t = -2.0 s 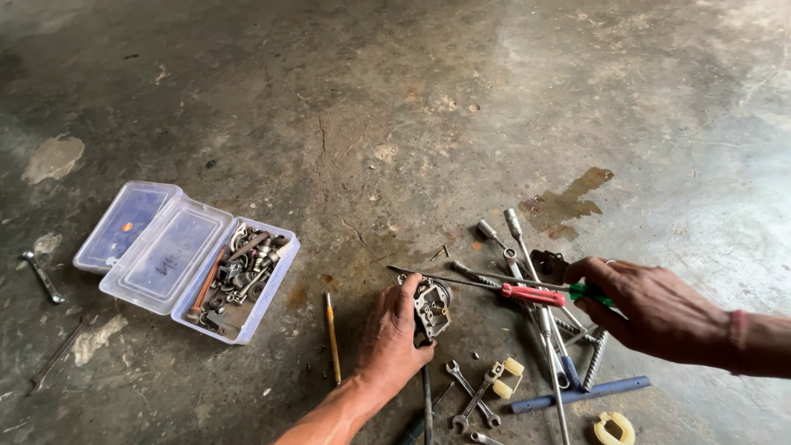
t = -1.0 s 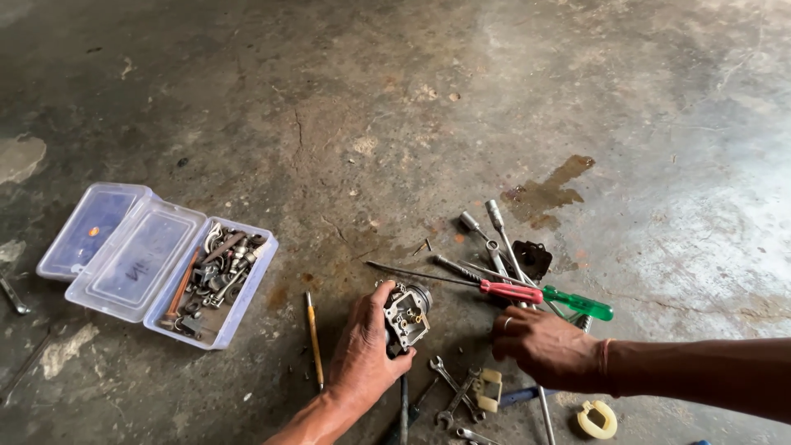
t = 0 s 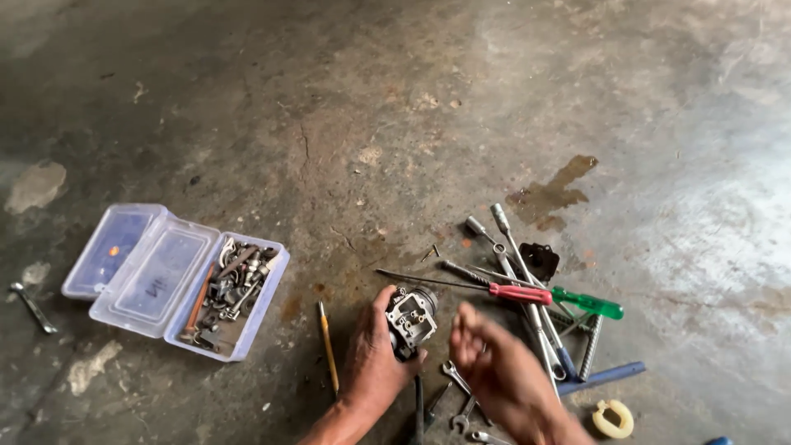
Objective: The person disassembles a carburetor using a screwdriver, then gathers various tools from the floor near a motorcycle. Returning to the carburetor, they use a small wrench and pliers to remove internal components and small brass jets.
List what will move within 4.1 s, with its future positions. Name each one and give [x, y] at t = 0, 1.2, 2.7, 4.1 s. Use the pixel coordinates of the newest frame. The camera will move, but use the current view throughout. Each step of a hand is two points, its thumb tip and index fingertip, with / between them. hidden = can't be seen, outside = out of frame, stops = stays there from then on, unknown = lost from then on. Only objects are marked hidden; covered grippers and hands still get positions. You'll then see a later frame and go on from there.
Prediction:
metal carburetor body: [412, 321] [419, 312] [409, 312] [418, 304]
small brass jet: hidden [480, 311] [467, 309] [434, 317]
left hand: [423, 353]/[387, 283] [435, 344]/[398, 276] [393, 325]/[388, 289] [436, 338]/[402, 279]
right hand: [471, 314]/[460, 307] [491, 307]/[475, 303] [475, 309]/[461, 306] [442, 329]/[439, 315]

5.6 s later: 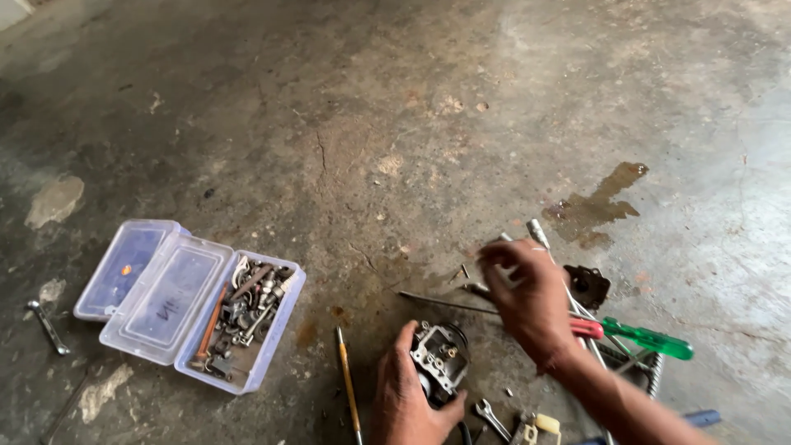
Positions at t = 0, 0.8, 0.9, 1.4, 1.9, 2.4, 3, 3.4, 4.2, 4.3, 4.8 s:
metal carburetor body: [439, 361] [435, 407] [430, 416] [468, 430] [476, 437] outside [454, 442] [448, 437] [448, 441] stops
left hand: [462, 398]/[406, 319] outside/[416, 362] [442, 434]/[402, 372] outside/[441, 379] outside/[458, 392] outside/[517, 418] outside/[443, 390] outside/[428, 394] outside/[428, 396] stops
right hand: [477, 281]/[478, 271] [497, 437]/[493, 423] [493, 444]/[492, 427] outside/[490, 435] outside/[488, 440] outside outside outside outside outside outside

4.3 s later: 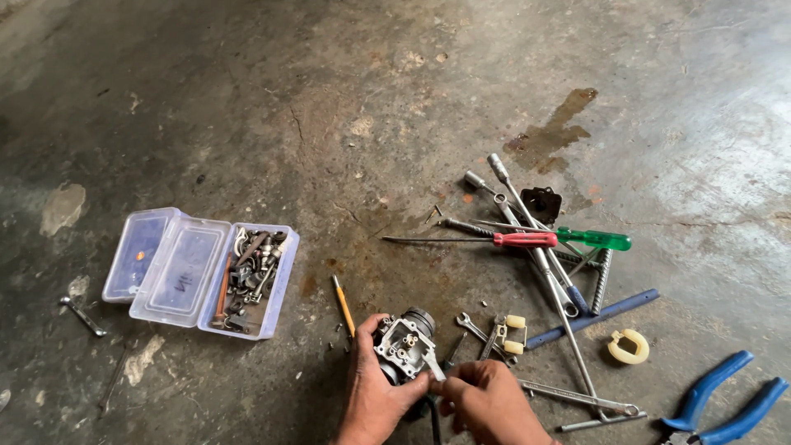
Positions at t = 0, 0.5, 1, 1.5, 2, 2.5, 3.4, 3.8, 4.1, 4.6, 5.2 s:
metal carburetor body: [405, 346] [405, 348] [404, 349] [402, 348] [406, 348] [413, 348] [419, 348] [419, 347] [418, 351] [412, 356] [442, 384]
open-ended steel wrench: [438, 373] [472, 417] stops
small open-ended steel wrench: [484, 337] [484, 337] [463, 329] [468, 334] [447, 362] [422, 387] [434, 357] [429, 342] [431, 342] [443, 350] [460, 360]
left hand: [429, 375]/[386, 313] [431, 376]/[385, 315] [427, 378]/[382, 320] [427, 375]/[379, 315] [429, 377]/[384, 315] [431, 380]/[393, 317] [439, 372]/[396, 319] [439, 360]/[396, 318] [444, 382]/[407, 319] [435, 391]/[409, 338] [438, 436]/[445, 358]
right hand: [441, 389]/[437, 398] [490, 357]/[489, 341] [477, 338]/[482, 329] [480, 321]/[480, 309] [456, 369]/[441, 373] [429, 386]/[414, 393] [441, 366]/[431, 383] [433, 348]/[445, 365] [429, 349]/[450, 367] [428, 362]/[452, 356] [441, 320]/[472, 330]

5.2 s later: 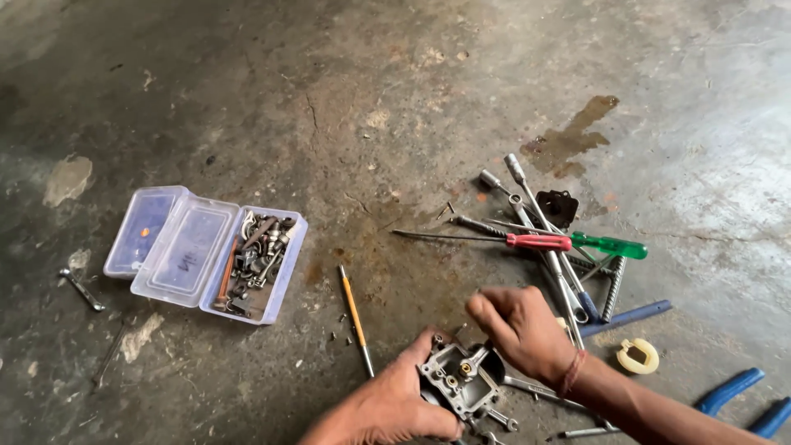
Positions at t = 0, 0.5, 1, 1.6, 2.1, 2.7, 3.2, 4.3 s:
metal carburetor body: [460, 377] [451, 373] [420, 327] [417, 329] [415, 325] [410, 307] [404, 303] [420, 323]
small open-ended steel wrench: [480, 355] [438, 330] [394, 303] [496, 271] [496, 251] [455, 307] [442, 312] hidden
left hand: [455, 428]/[463, 351] [455, 410]/[445, 324] [441, 338]/[422, 306] [423, 354]/[403, 298] [420, 355]/[401, 297] [422, 336]/[393, 281] [431, 322]/[388, 280] [428, 357]/[423, 295]
right hand: [461, 313]/[489, 326] [428, 307]/[431, 287] [417, 338]/[410, 300] [490, 273]/[488, 263] [501, 278]/[509, 255] [459, 301]/[451, 305] [455, 309]/[446, 312] [419, 302]/[417, 305]

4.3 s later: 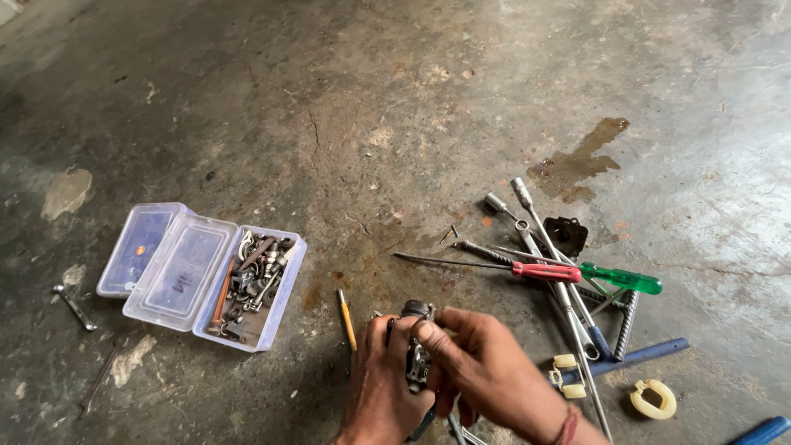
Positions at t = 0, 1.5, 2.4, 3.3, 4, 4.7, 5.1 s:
metal carburetor body: [417, 351] [409, 312] [490, 303] [454, 308] [443, 295] [456, 308] [465, 327]
small open-ended steel wrench: hidden [446, 326] hidden [476, 280] [474, 280] [473, 281] [476, 288]
left hand: [424, 388]/[420, 321] [425, 346]/[397, 292] [503, 333]/[491, 260] [466, 344]/[440, 280] [473, 331]/[439, 277] [466, 346]/[440, 279] [480, 354]/[452, 284]
right hand: [415, 334]/[413, 334] [472, 331]/[475, 347] [444, 275]/[440, 281] [488, 264]/[495, 273] [467, 364]/[457, 372] [484, 267]/[487, 271] [443, 318]/[446, 319]

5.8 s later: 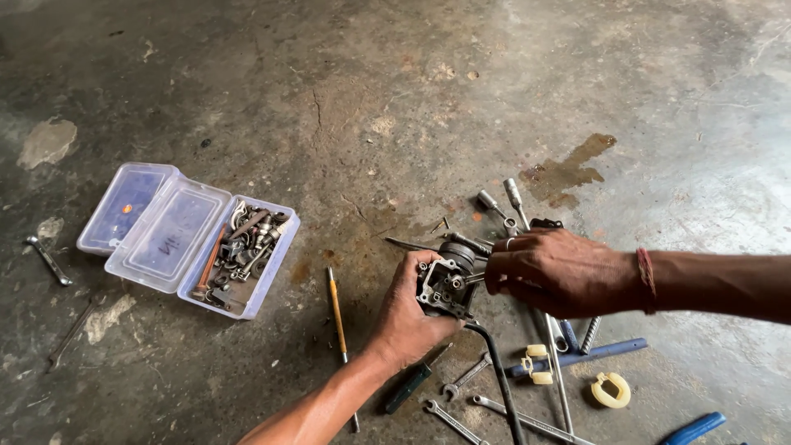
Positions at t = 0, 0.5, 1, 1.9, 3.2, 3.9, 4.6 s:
metal carburetor body: [447, 284] [463, 312] [457, 304] [447, 259] stops
left hand: [459, 323]/[437, 261] [463, 341]/[456, 276] [459, 347]/[448, 281] [465, 292]/[434, 240] [471, 296]/[440, 245] stops
right hand: [504, 292]/[492, 289] [495, 281]/[461, 280] [485, 268]/[474, 259] [467, 249]/[471, 243] [457, 268]/[458, 254] [462, 271]/[456, 255] [462, 270]/[463, 258]

